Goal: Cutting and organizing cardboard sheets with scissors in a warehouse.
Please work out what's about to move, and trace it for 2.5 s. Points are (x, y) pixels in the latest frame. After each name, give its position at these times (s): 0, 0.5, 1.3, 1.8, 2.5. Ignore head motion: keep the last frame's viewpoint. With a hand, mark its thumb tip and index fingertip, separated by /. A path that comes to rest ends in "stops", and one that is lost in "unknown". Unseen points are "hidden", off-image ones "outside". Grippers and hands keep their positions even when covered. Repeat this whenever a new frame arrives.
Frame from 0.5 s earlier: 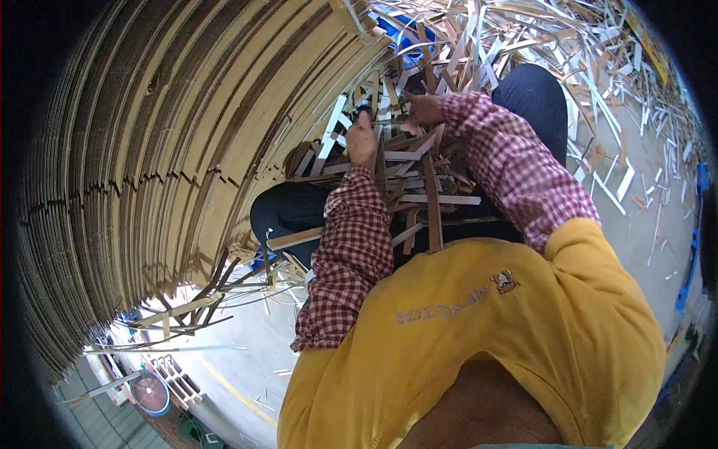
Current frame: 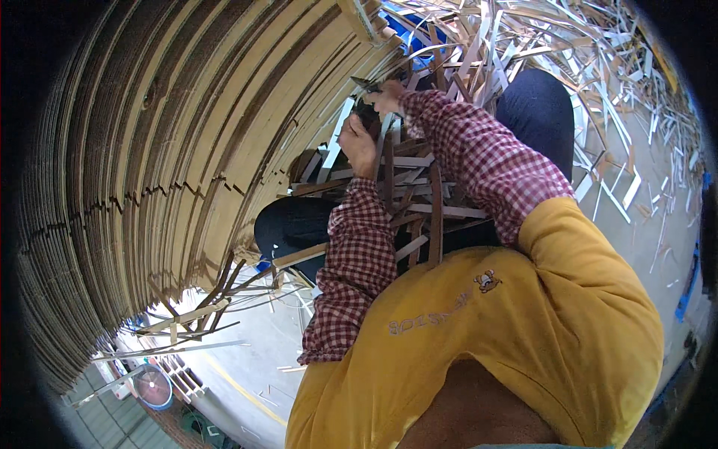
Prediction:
metal scissors: (369, 86) (402, 166) (380, 162) (385, 91) (377, 91)
bunch of cardboard strips: (406, 174) (406, 174) (393, 192) (396, 173) (408, 186)
left hand: (356, 116)/(360, 120) (385, 123)/(379, 119) (353, 161)/(345, 159) (434, 152)/(424, 145) (412, 142)/(405, 138)
right hand: (366, 100)/(376, 98) (404, 150)/(417, 146) (378, 166)/(383, 156) (389, 106)/(398, 105) (374, 109)/(388, 112)

